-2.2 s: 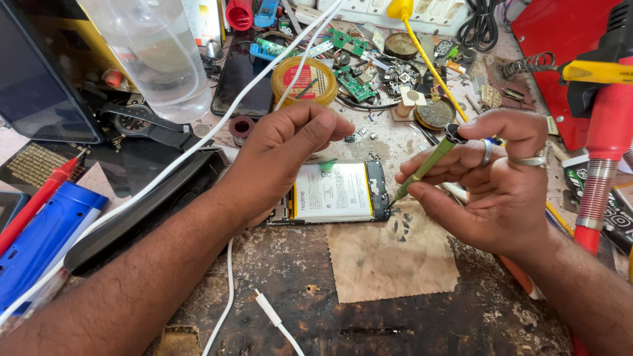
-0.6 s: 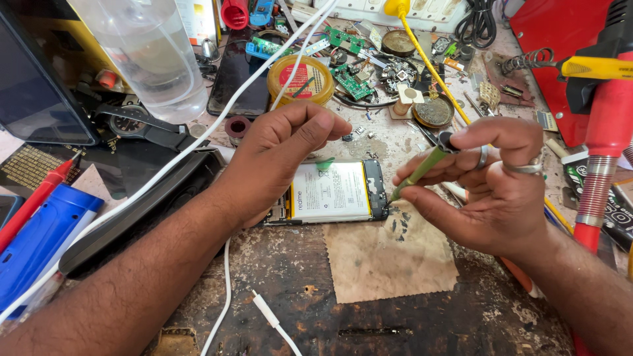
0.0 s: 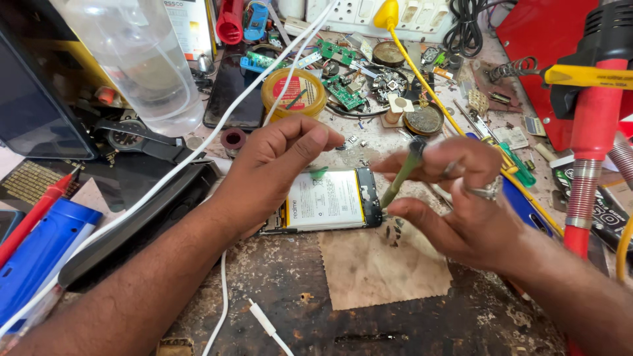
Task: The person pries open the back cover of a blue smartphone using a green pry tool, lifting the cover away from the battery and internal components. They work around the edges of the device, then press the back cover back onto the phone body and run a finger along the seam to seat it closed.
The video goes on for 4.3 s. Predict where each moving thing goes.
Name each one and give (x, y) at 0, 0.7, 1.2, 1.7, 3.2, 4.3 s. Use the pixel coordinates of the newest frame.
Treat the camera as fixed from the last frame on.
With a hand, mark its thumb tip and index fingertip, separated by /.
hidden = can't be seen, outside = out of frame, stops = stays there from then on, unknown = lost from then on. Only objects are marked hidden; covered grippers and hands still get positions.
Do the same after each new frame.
green precision screwdriver: (402, 176) (420, 180) (414, 182) (409, 189) (418, 98) (398, 120)
opened smartphone with exposed battery: (318, 201) (332, 207) stops
left hand: (320, 135)/(338, 144) (363, 246)/(366, 205) (359, 243)/(363, 209) (358, 243)/(358, 212) (364, 239)/(366, 205) (358, 245)/(365, 212)
right hand: (394, 213)/(424, 160) (400, 216)/(412, 197) (397, 212)/(429, 171) (395, 216)/(454, 177) (402, 119)/(422, 89) (383, 142)/(424, 94)

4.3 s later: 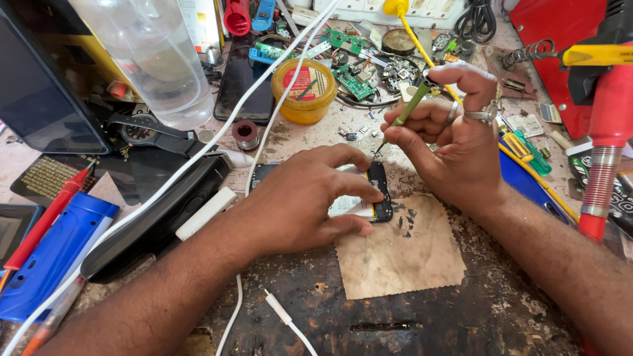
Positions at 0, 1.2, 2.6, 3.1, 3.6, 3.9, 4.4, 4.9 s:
green precision screwdriver: (408, 110) (409, 110) (401, 138) (399, 137) (407, 129) (403, 135) (401, 137) (403, 166)
opened smartphone with exposed battery: (338, 202) (331, 195) (331, 180) (340, 188) (338, 186) (337, 187) (336, 186) (331, 183)
left hand: (368, 236)/(375, 204) (359, 229)/(363, 196) (363, 210)/(360, 180) (357, 214)/(364, 197) (359, 212)/(367, 193) (358, 214)/(365, 193) (360, 212)/(362, 192) (361, 206)/(356, 187)
right hand: (392, 132)/(434, 82) (393, 135)/(429, 81) (392, 168)/(427, 104) (388, 168)/(423, 101) (396, 157)/(436, 92) (393, 167)/(429, 100) (389, 169)/(424, 103) (396, 179)/(433, 152)

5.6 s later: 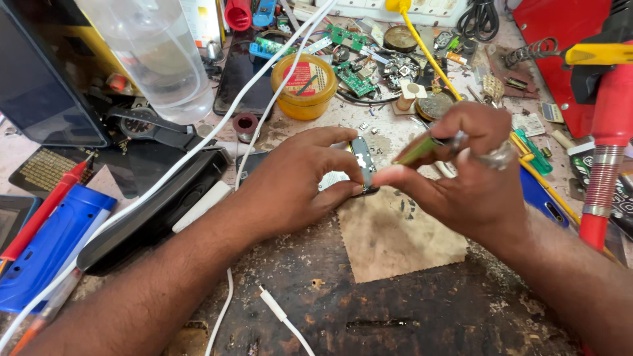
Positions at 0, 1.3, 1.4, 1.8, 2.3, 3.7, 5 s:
green precision screwdriver: (413, 155) (392, 164) (394, 162) (396, 162) (434, 96) (408, 108) (400, 115)
opened smartphone with exposed battery: (328, 178) (327, 179) (327, 179) (329, 179) (328, 178) (340, 188) (341, 188)
left hand: (357, 191)/(358, 182) (355, 195)/(355, 183) (355, 195)/(355, 185) (356, 194)/(356, 182) (355, 195)/(353, 185) (367, 219)/(359, 147) (370, 218)/(352, 144)
right hand: (388, 177)/(438, 127) (385, 187)/(413, 138) (385, 196)/(440, 150) (390, 189)/(433, 153) (409, 124)/(462, 70) (392, 136)/(439, 71) (391, 123)/(427, 79)

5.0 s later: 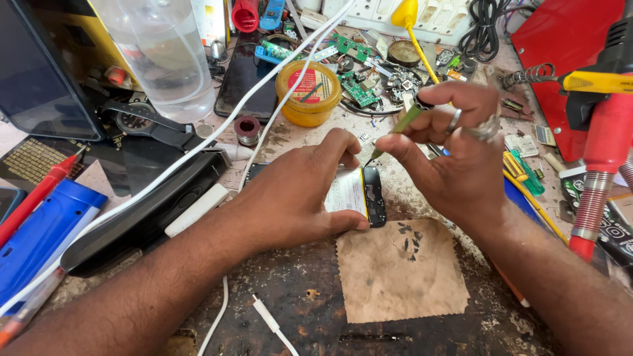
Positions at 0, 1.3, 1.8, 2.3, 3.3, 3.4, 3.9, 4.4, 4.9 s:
green precision screwdriver: (399, 128) (390, 133) (394, 129) (387, 130) (423, 118) (422, 119) (423, 120) (422, 122) (416, 124)
left hand: (363, 227)/(350, 152) (365, 225)/(353, 149) (362, 226)/(350, 150) (361, 225)/(348, 147) (355, 218)/(346, 149) (358, 226)/(349, 146) (353, 237)/(353, 138) (352, 235)/(354, 135) (354, 236)/(357, 134)
right hand: (390, 135)/(427, 94) (377, 152)/(418, 106) (379, 149)/(418, 100) (381, 149)/(388, 113) (409, 132)/(456, 86) (408, 133)/(454, 89) (406, 138)/(453, 91) (406, 138)/(454, 93) (404, 139)/(449, 94)

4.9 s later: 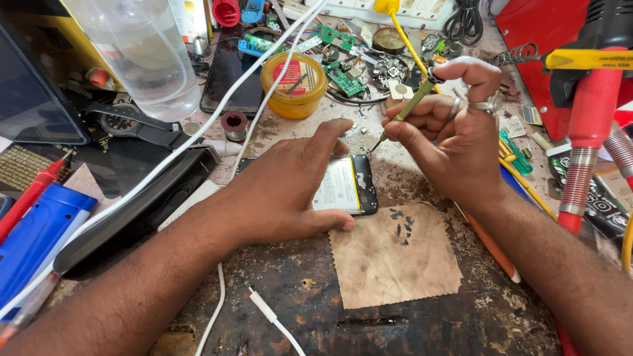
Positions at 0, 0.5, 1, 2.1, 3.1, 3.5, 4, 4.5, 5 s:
green precision screwdriver: (405, 112) (412, 111) (402, 128) (395, 133) (396, 134) (395, 135) (388, 149) stops
left hand: (349, 226)/(346, 124) (352, 227)/(349, 122) (353, 227)/(350, 124) (352, 233)/(354, 187) (349, 235)/(348, 183) (350, 233)/(348, 183) (351, 235)/(345, 179) (347, 233)/(344, 184) (345, 233)/(339, 183)
right hand: (394, 127)/(436, 80) (398, 130)/(447, 78) (392, 152)/(427, 87) (385, 163)/(422, 100) (385, 163)/(423, 96) (383, 165)/(421, 102) (374, 172)/(401, 116) (384, 177)/(391, 130) (377, 176)/(391, 132)

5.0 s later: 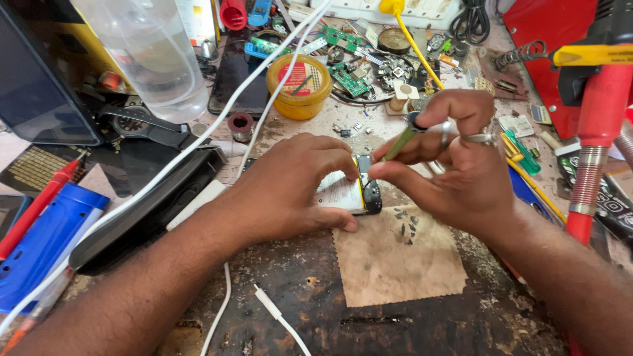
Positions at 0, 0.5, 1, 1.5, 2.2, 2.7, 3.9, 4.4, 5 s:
green precision screwdriver: (396, 148) (396, 153) (392, 156) (385, 154) (407, 111) (416, 106) (403, 127) (401, 130) (405, 137)
left hand: (351, 233)/(346, 184) (352, 235)/(348, 178) (354, 234)/(350, 178) (352, 234)/(345, 179) (352, 233)/(347, 179) (353, 233)/(348, 179) (355, 231)/(359, 173) (356, 231)/(358, 165) (357, 229)/(352, 145)
right hand: (383, 177)/(397, 132) (381, 177)/(415, 127) (379, 180)/(417, 129) (377, 183)/(413, 134) (392, 127)/(394, 113) (400, 127)/(419, 87) (391, 152)/(432, 89) (384, 160)/(428, 98) (382, 158)/(425, 103)

